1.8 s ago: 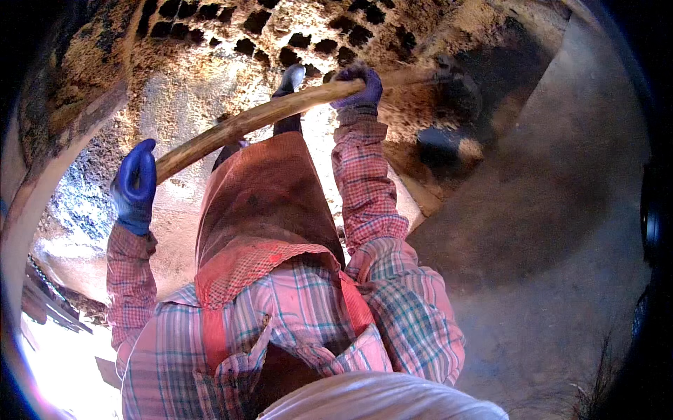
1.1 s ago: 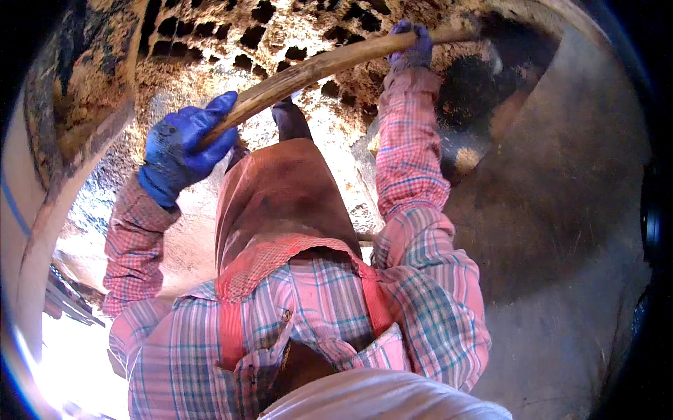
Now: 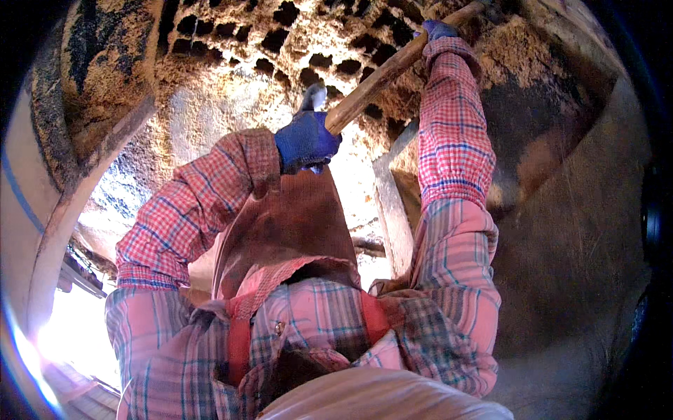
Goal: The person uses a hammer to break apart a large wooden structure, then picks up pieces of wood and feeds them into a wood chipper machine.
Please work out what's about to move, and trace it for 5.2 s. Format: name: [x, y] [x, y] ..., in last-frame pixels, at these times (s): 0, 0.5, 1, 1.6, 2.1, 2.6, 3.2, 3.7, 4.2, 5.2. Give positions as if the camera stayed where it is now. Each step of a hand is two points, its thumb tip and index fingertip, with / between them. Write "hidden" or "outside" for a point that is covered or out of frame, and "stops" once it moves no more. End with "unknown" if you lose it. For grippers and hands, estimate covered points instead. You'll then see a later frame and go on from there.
short wooden-handled shovel: [405, 58] [361, 130] [284, 188] [300, 170] [291, 182] [223, 180] [145, 141] outside [97, 142] [258, 284]
left hand: [342, 143]/[335, 144] [278, 236]/[278, 230] [211, 270]/[209, 266] [230, 249]/[227, 238] [224, 272]/[219, 261] [204, 283]/[203, 275] [168, 271]/[162, 260] [126, 119]/[140, 115] [117, 283]/[129, 270] [228, 376]/[238, 379]
right hand: [432, 7]/[426, 6] [388, 77]/[383, 76] [295, 157]/[295, 158] [311, 142]/[308, 145] [309, 142]/[307, 144] [227, 149]/[232, 154] [147, 143]/[150, 147] outside [118, 122]/[122, 119] [291, 199]/[288, 191]

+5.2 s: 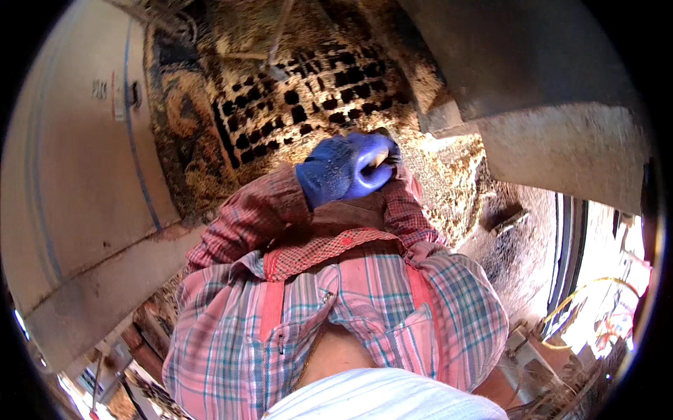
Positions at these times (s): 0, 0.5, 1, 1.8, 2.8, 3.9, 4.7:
short wooden-handled shovel: [379, 157] [443, 155] [425, 158] [263, 56] [134, 96] [163, 73] [331, 17]
long wooden-handled shovel: [284, 18] [284, 18] [284, 18] [284, 18] outside [420, 26] [454, 98]
left hand: [379, 168]/[384, 144] [332, 151]/[331, 139] [319, 124]/[321, 110] [242, 32]/[234, 25] [76, 97]/[86, 87] [122, 40]/[129, 38] outside
right hand: [370, 136]/[365, 136] [472, 146]/[467, 146] [426, 158]/[429, 148] [306, 20]/[302, 28] outside [408, 28]/[408, 28] [449, 101]/[453, 102]

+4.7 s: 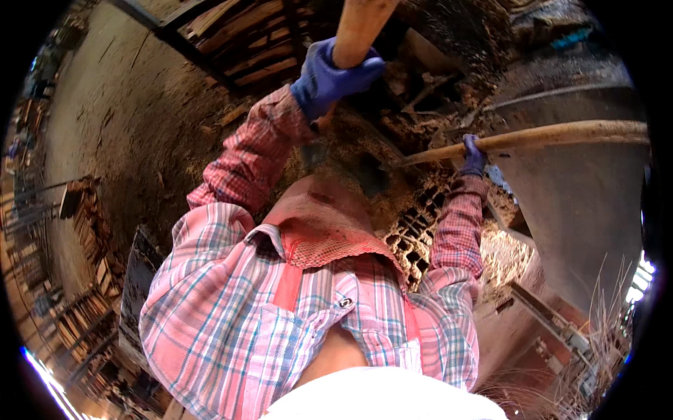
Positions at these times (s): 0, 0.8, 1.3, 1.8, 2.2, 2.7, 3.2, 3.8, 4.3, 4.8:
short wooden-handled shovel: [342, 68] [435, 88] [433, 106] [433, 106] [433, 106] [433, 106] [433, 106] hidden hidden hidden
long wooden-handled shovel: [478, 145] [476, 151] [486, 169] hidden hidden hidden [590, 239] [590, 239] hidden hidden
left hand: [378, 68]/[376, 65] [451, 111]/[455, 109] [259, 195]/[259, 194] [297, 233]/[295, 230] [312, 263]/[314, 262] [348, 245]/[344, 248] [409, 245]/[409, 246] [418, 294]/[415, 291] [439, 336]/[440, 334] [429, 382]/[429, 379]
right hand: [468, 137]/[472, 136] [449, 145]/[457, 149] [399, 194]/[399, 192] [315, 103]/[316, 103] [265, 144]/[265, 146] [248, 138]/[247, 139] [285, 260]/[286, 255] [322, 327]/[324, 321] [355, 369]/[357, 362] [378, 386]/[375, 382]

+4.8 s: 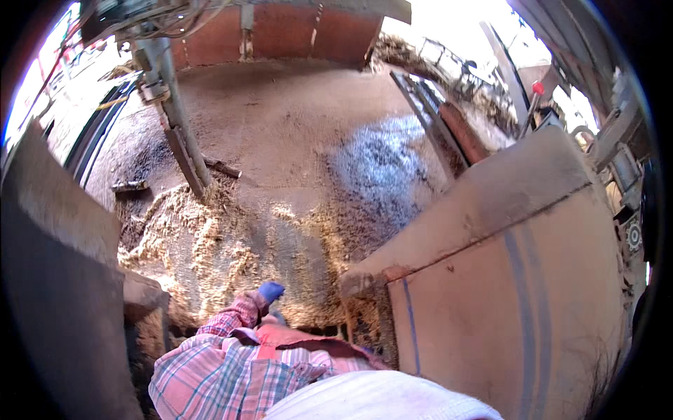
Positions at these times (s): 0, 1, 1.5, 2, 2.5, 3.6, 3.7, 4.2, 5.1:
left hand: [280, 294]/[280, 293] [230, 163]/[229, 165] [295, 75]/[293, 77] [312, 66]/[311, 67] [385, 61]/[383, 62] [467, 91]/[466, 92] [465, 92]/[464, 93] [470, 93]/[469, 94] [492, 101]/[491, 101]
right hand: [347, 337]/[349, 338] [329, 137]/[327, 137] [335, 117]/[335, 120] [362, 71]/[362, 72] [385, 112]/[384, 114] [448, 110]/[447, 113] [464, 118]/[463, 121] [505, 123]/[503, 123] [520, 122]/[519, 122]

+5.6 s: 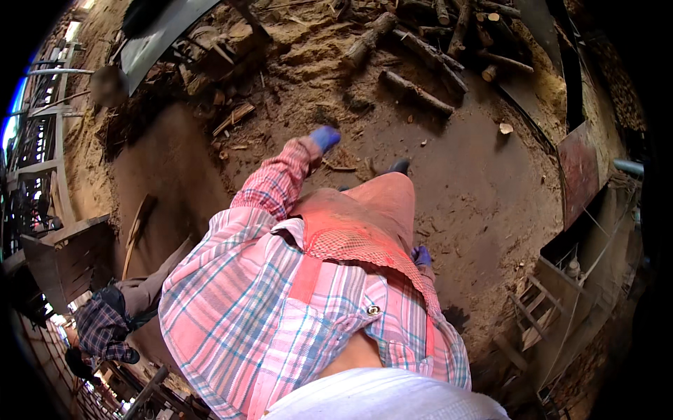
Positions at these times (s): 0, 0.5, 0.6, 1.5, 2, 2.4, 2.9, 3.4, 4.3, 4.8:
short knotty log with bark: [416, 92] [416, 92] [416, 92] [446, 52] outside outside [173, 12] [174, 9] outside outside
left hand: [333, 144]/[336, 142] [353, 107]/[354, 113] [342, 120]/[345, 125] [404, 46]/[403, 48] outside outside outside/[202, 12] outside/[203, 8] outside/[201, 4] outside/[196, 1]
right hand: [421, 238]/[415, 239] [436, 126]/[447, 124] [432, 113]/[442, 104] [452, 58]/[449, 62] outside outside outside outside outside [248, 5]/[247, 8]

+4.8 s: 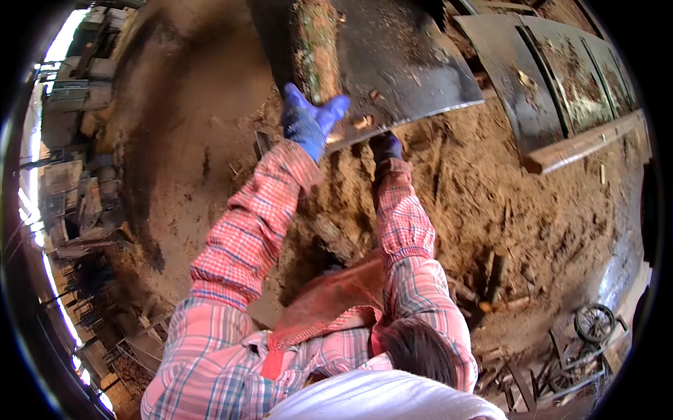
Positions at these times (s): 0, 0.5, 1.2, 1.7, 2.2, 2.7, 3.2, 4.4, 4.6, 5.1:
short knotty log with bark: [316, 47] [305, 62] [446, 121] [453, 76] [438, 40] [432, 45] [418, 44] [440, 204] [401, 194] hidden
left hand: [359, 95]/[308, 76] [341, 126]/[299, 111] [452, 159]/[457, 159] [477, 106]/[476, 112] [454, 102]/[452, 71] [470, 79]/[445, 97] [452, 86]/[442, 95] [460, 225]/[461, 213] [416, 226]/[421, 211] [212, 207]/[214, 212]
right hand: [388, 126]/[385, 123] [378, 148]/[369, 150] [449, 217]/[464, 179] [472, 162]/[468, 147] [469, 96]/[463, 90] [481, 120]/[456, 118] [457, 115]/[434, 109] [489, 267]/[469, 261] [452, 263]/[430, 247] [218, 257]/[225, 250]

